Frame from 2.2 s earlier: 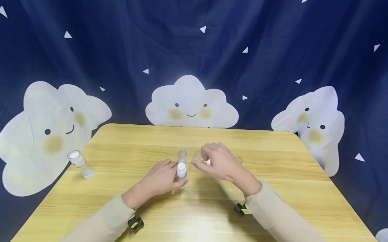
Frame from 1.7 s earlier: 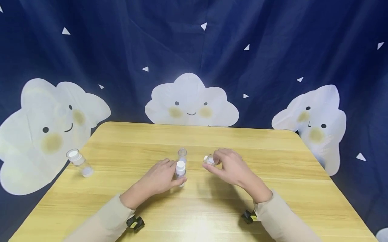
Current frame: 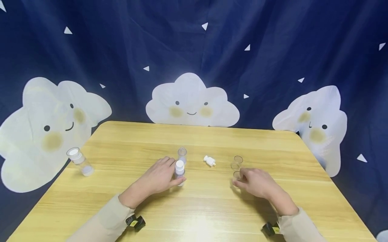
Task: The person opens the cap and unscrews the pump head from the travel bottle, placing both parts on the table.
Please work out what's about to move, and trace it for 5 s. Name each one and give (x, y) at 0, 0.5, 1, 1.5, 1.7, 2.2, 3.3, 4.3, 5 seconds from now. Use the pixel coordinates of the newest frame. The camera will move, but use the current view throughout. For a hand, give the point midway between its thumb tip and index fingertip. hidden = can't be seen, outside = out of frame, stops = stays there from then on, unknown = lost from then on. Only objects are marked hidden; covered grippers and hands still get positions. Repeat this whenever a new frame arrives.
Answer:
right hand: (238, 183) (243, 183) (243, 179) (226, 171) (215, 170) (191, 169) (175, 171) stops

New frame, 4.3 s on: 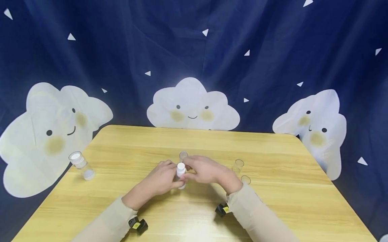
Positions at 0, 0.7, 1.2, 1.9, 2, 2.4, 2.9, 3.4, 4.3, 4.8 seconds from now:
right hand: (181, 175) (180, 174) (179, 174) (179, 175) (179, 174) (180, 176) (178, 172) (180, 174) (181, 174) (177, 166)

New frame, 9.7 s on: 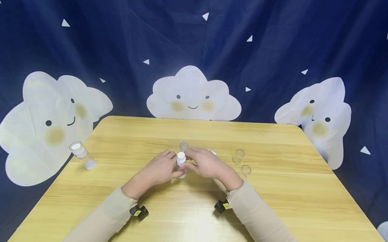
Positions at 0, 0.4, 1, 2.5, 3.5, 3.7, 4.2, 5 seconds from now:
right hand: (181, 163) (181, 163) (179, 162) (180, 160) (177, 155) (177, 155) (178, 160) (179, 162)

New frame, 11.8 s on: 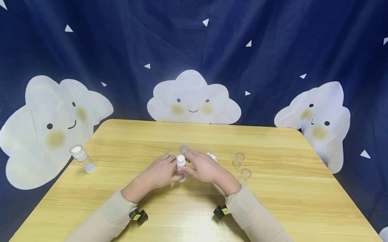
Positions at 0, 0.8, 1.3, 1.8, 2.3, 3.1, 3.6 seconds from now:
white pump head: (181, 161) (182, 158) (186, 155) (192, 155) (199, 159) (206, 167) (207, 172)
right hand: (178, 163) (179, 162) (184, 160) (192, 162) (199, 165) (205, 168) (209, 176)

